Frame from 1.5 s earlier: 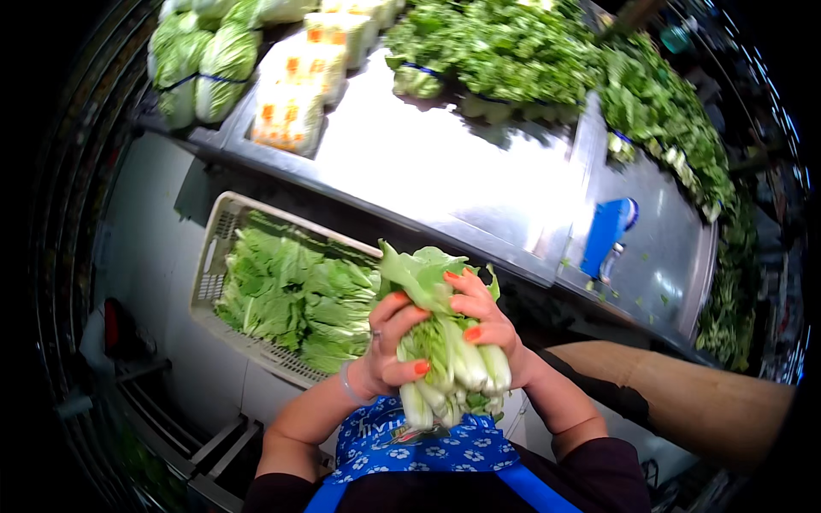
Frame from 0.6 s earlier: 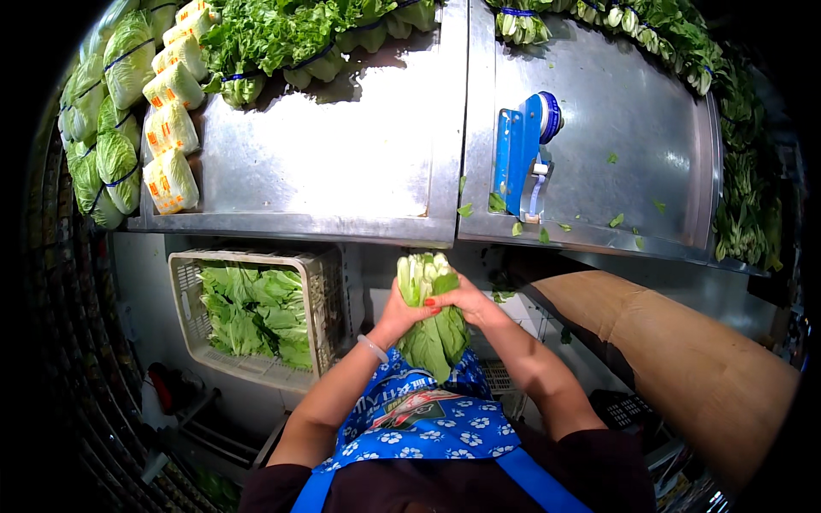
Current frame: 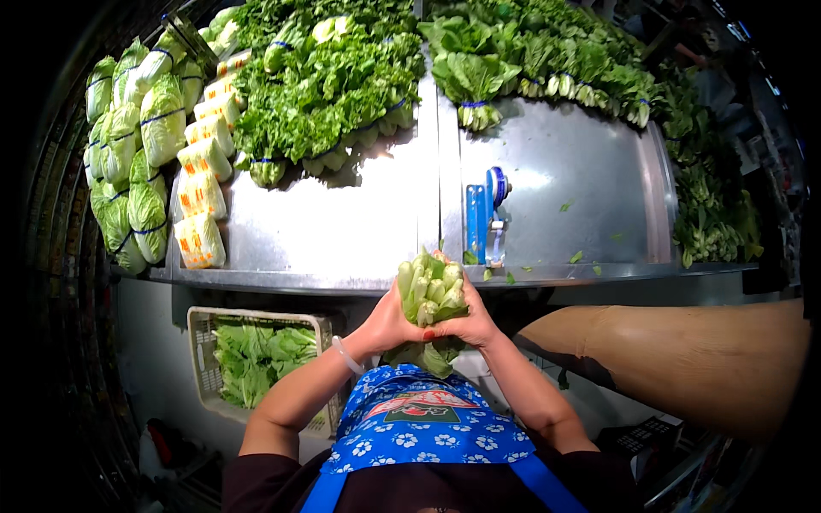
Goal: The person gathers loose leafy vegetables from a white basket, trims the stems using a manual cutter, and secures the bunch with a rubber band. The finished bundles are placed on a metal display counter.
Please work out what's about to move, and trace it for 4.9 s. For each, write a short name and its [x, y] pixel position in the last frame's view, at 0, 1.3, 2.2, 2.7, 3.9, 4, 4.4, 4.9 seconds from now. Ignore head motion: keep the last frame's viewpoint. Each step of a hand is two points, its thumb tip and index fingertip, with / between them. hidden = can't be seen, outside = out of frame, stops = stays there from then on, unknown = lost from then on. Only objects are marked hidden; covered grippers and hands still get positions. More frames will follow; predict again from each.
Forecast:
bunch of bok choy: [431, 305] [496, 258] [508, 275] [505, 296] [477, 293] [438, 280] [376, 276] [428, 233]
torn green leaf piece: hidden [540, 238] [545, 233] [638, 238] [590, 306] [561, 355] hidden hidden
left hand: [438, 336]/[426, 268] [511, 289]/[518, 208] [514, 277]/[529, 243] [506, 320]/[531, 265] [476, 313]/[495, 261] [432, 294]/[446, 247] [369, 280]/[366, 245] [434, 246]/[422, 203]
right hand: [427, 330]/[438, 258] [504, 243]/[503, 210] [561, 235]/[563, 229] [648, 240]/[649, 232] [593, 307]/[594, 300] [559, 353]/[553, 343] [507, 259]/[515, 259] [508, 256]/[510, 263]

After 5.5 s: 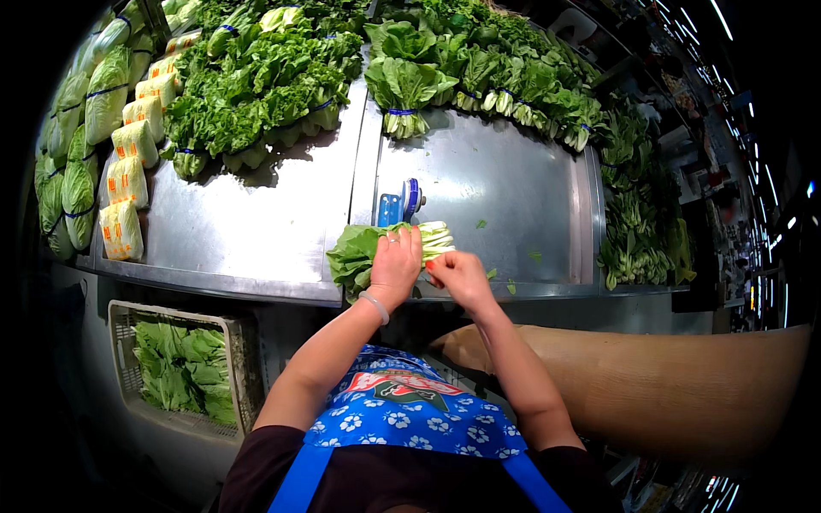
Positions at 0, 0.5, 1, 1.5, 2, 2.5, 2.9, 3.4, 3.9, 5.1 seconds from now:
bunch of bok choy: [382, 251] [375, 252] [391, 246] [386, 354] [374, 355] [381, 350] [405, 341] [397, 323] [376, 260] [460, 147]
strip of blue tape: [422, 260] [425, 246] [413, 244] [407, 355] [400, 351] [407, 342] [422, 314] [410, 281] [403, 281] [420, 221]
left hand: [411, 248]/[413, 226] [410, 250]/[415, 227] [403, 245]/[410, 225] [389, 362]/[394, 345] [384, 357]/[388, 345] [393, 361]/[397, 332] [413, 341]/[431, 322] [400, 316]/[427, 287] [366, 282]/[400, 291] [459, 151]/[488, 131]
right hand: [428, 263]/[433, 278] [414, 219]/[431, 228] [441, 215]/[428, 216] [420, 314]/[420, 312] [397, 284]/[401, 292] [417, 290]/[417, 290] [436, 347]/[439, 343] [459, 332]/[448, 320] [463, 283]/[374, 270] [450, 218]/[415, 206]

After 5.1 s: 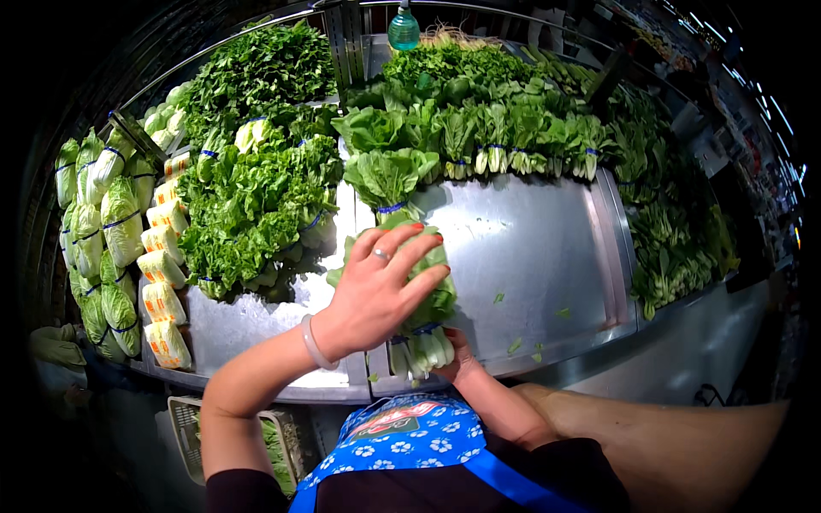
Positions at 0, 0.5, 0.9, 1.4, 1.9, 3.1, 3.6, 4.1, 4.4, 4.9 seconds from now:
bunch of bok choy: [413, 298] [450, 165] [413, 193] stops
bunch of bok choy: hidden hidden hidden hidden hidden [247, 418] [242, 422] [218, 461] [229, 477] [234, 492]
strip of blue tape: [421, 330] [419, 249] [418, 202] [418, 202] hidden hidden hidden hidden hidden hidden
left hand: [421, 290]/[443, 266] [299, 383]/[296, 375] [298, 394]/[297, 389] [322, 484]/[319, 480] [327, 512]/[323, 509] outside/[258, 510] [224, 463]/[215, 452] [218, 461]/[210, 444] [229, 472]/[221, 467] [235, 487]/[228, 482]
right hand: [446, 327]/[414, 315] [439, 210]/[468, 184] [443, 210]/[457, 188] [339, 435]/[317, 428] [288, 467]/[280, 455] [239, 418]/[250, 410] [241, 427]/[242, 412] [231, 471]/[215, 451] [245, 448]/[243, 439] [240, 408]/[255, 405]

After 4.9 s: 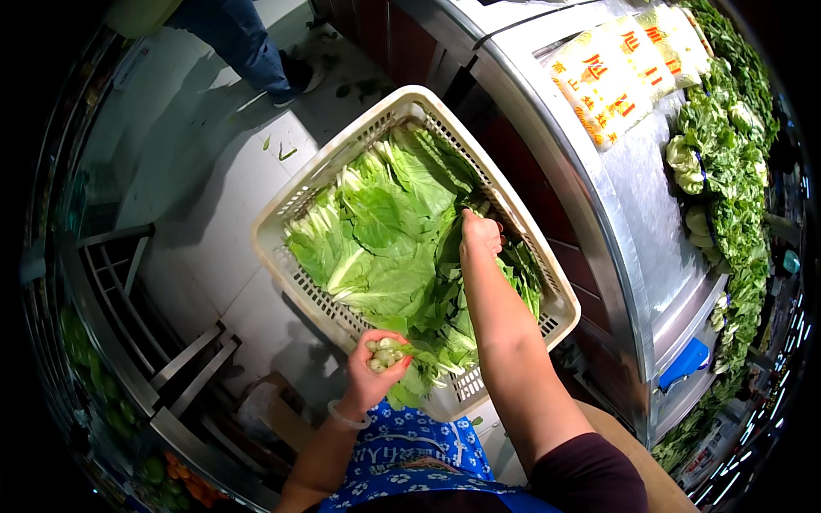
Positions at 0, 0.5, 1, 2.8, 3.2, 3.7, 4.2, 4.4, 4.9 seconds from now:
bunch of bok choy: [395, 364] [380, 348] [362, 328] [461, 377] [420, 390] [374, 401] [334, 378] [332, 374] [341, 376]
left hand: [408, 359]/[396, 337] [393, 344]/[381, 323] [374, 317]/[359, 297] [481, 397]/[469, 299] [443, 425]/[424, 335] [363, 414]/[364, 369] [335, 403]/[321, 347] [331, 397]/[318, 341] [344, 398]/[331, 345]
right hand: [466, 213]/[483, 231] [453, 216]/[476, 236] [467, 233]/[489, 238] [442, 411]/[457, 306] [405, 428]/[435, 331] [463, 247]/[470, 250] [455, 238]/[481, 253] [457, 237]/[481, 252] [463, 248]/[490, 252]

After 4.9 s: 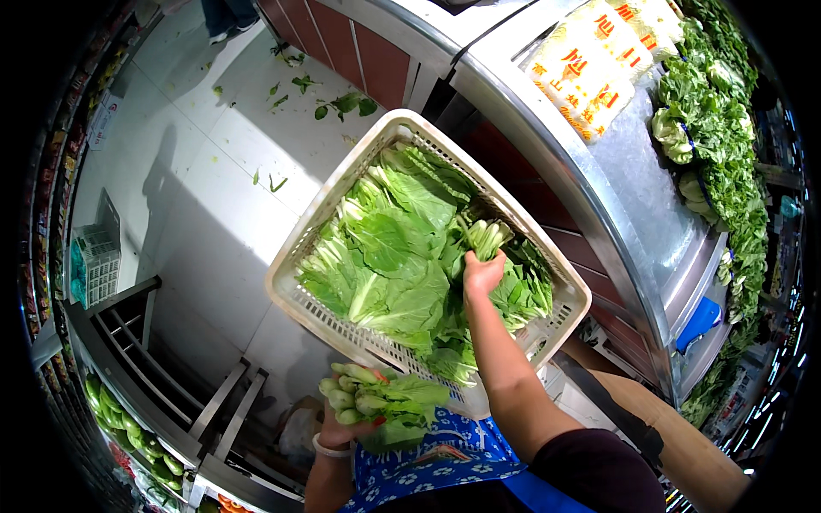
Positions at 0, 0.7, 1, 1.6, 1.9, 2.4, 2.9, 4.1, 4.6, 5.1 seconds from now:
bunch of bok choy: [381, 401] [480, 406] [550, 424] [653, 408] [694, 398] [720, 378] [725, 383] [638, 390] [713, 378] [724, 359]
left hand: [388, 421]/[367, 375] [463, 438]/[460, 340] [522, 464]/[549, 359] [631, 397]/[645, 360] [686, 390]/[695, 353] [714, 370]/[719, 338] [713, 403]/[729, 357] [653, 375]/[645, 368] [722, 392]/[721, 349] [725, 362]/[746, 315]
right hand: [469, 253]/[495, 251] [543, 398]/[544, 350] [586, 421]/[604, 378] [676, 410]/[689, 400] [718, 391]/[733, 384] [731, 386]/[737, 379] [712, 404]/[744, 380] [648, 379]/[644, 362] [711, 386]/[722, 352] [728, 362]/[735, 342]

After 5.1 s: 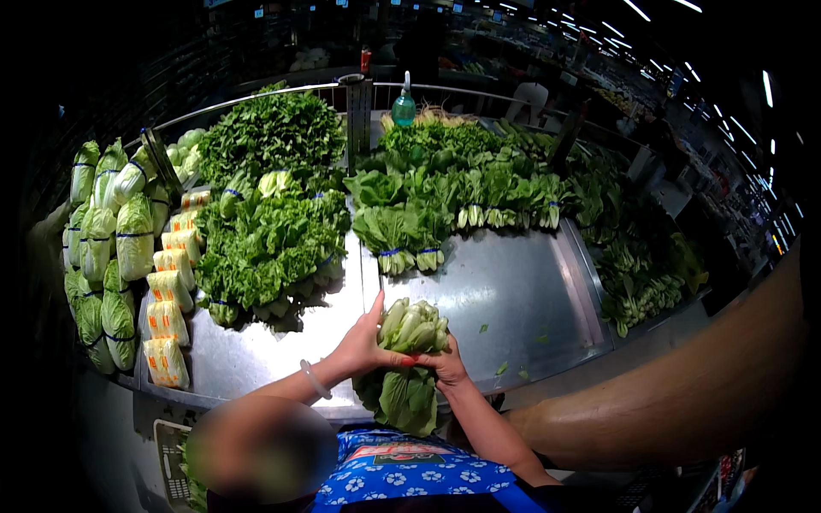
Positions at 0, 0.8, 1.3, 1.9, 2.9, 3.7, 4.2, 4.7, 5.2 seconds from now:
bunch of bok choy: [408, 359] [439, 357] [441, 364] [406, 372] [342, 394] [389, 380] [426, 381] [432, 387] [427, 371]
left hand: [406, 363]/[379, 296] [436, 377]/[437, 331] [425, 361]/[439, 352] [375, 369]/[408, 354] [315, 372]/[347, 361] [369, 370]/[392, 358] [419, 363]/[425, 346] [420, 373]/[420, 354] [411, 372]/[410, 360]
right hand: [411, 357]/[419, 319] [431, 358]/[431, 296] [423, 330]/[449, 307] [441, 327]/[427, 330] [439, 373]/[443, 375] [462, 388]/[470, 388] [414, 361]/[422, 360] [398, 372]/[402, 365] [386, 384]/[388, 382]

